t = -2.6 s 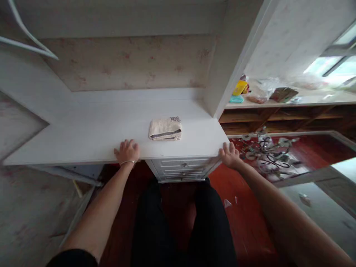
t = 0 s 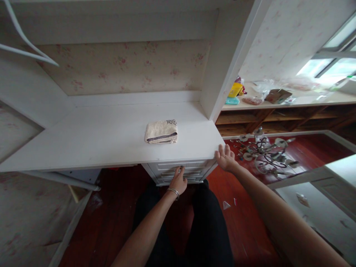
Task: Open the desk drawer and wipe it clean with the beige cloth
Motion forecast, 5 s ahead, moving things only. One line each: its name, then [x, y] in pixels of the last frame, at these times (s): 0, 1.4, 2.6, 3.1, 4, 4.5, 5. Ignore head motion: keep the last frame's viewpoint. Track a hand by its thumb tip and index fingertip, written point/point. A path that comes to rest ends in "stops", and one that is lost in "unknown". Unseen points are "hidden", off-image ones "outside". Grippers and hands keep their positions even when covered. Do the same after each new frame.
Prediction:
folded beige cloth: [161, 132] [161, 132] [161, 132] [161, 132] [167, 171] [168, 181] [195, 178]
wooden drawer with white front: [179, 167] [182, 171] [190, 197] [188, 211] [187, 212] [187, 211] [189, 209]
left hand: [185, 178]/[185, 167] [184, 192]/[188, 182] [157, 227]/[156, 237] [154, 252]/outside [156, 240]/[157, 252] stops

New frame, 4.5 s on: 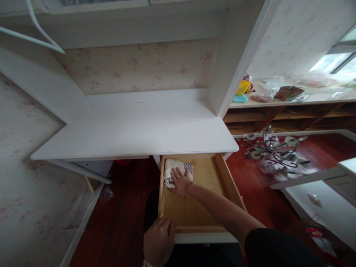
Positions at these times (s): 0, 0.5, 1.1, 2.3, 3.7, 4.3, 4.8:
folded beige cloth: [178, 173] [203, 171] [210, 201] [186, 169] [179, 185] [190, 168] [209, 190]
right hand: [168, 190]/[170, 174] [200, 175]/[199, 172] [207, 222]/[206, 209] [179, 181]/[177, 170] [169, 199]/[168, 187] [185, 178]/[183, 168] [209, 205]/[204, 191]

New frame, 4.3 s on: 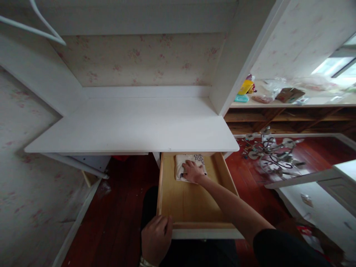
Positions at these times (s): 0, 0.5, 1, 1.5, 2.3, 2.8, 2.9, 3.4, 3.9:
folded beige cloth: [190, 166] [208, 189] [189, 197] [178, 168] [207, 178] [197, 196] [190, 197] [178, 171] [179, 167]
right hand: [185, 175]/[183, 166] [208, 204]/[203, 190] [184, 217]/[178, 199] [170, 179]/[169, 169] [208, 191]/[202, 177] [197, 215]/[192, 198] [188, 216]/[183, 197] [171, 184]/[171, 170] [181, 177]/[174, 170]

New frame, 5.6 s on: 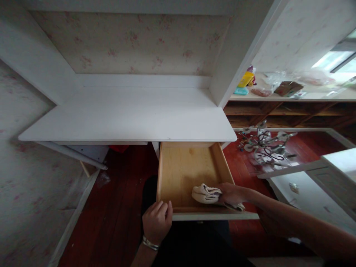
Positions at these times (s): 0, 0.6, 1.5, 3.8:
folded beige cloth: [210, 196] [168, 184] [165, 161] hidden
right hand: [220, 201]/[217, 199] [167, 185]/[166, 186] [173, 166]/[163, 163] unknown

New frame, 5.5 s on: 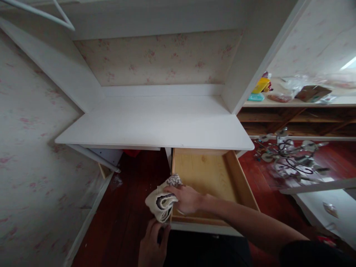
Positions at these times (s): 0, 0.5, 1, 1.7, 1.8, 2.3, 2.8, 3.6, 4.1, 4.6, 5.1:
folded beige cloth: [163, 199] [189, 215] [242, 218] [241, 189] [238, 176] [232, 165] [247, 214] [179, 188] [169, 184] [168, 175] [202, 219]
left hand: [167, 226]/[166, 226] [168, 227]/[172, 227] [195, 209]/[196, 203] [196, 210]/[197, 208] [196, 210]/[197, 208] [195, 208]/[195, 209] [192, 213]/[195, 211] [165, 228]/[167, 220] [166, 226]/[168, 222] [171, 226]/[164, 219] [169, 219]/[158, 221]
right hand: [174, 205]/[164, 195] [207, 223]/[203, 223] [268, 223]/[257, 217] [249, 195]/[236, 188] [242, 182]/[232, 178] [238, 171]/[228, 165] [267, 228]/[244, 209] [191, 206]/[186, 196] [176, 184]/[166, 181] [179, 180]/[168, 173] [217, 228]/[202, 225]

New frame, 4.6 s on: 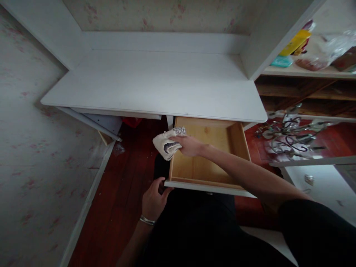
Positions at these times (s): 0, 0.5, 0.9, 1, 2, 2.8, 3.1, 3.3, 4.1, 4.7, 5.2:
folded beige cloth: [169, 142] [201, 182] [287, 191] [295, 188] [232, 148] [232, 131] [232, 125] [220, 121] [224, 122] [227, 122] hidden
wooden drawer with white front: [209, 155] [209, 154] [208, 147] [208, 145] [203, 124] stops
left hand: [170, 186]/[164, 179] [168, 180]/[158, 181] [173, 169]/[164, 165] [174, 163]/[166, 157] [181, 112]/[180, 105] [169, 103]/[163, 96] stops
right hand: [180, 148]/[169, 141] [215, 189]/[200, 186] [316, 213]/[299, 187] [314, 208]/[308, 187] [235, 147]/[231, 142] unknown

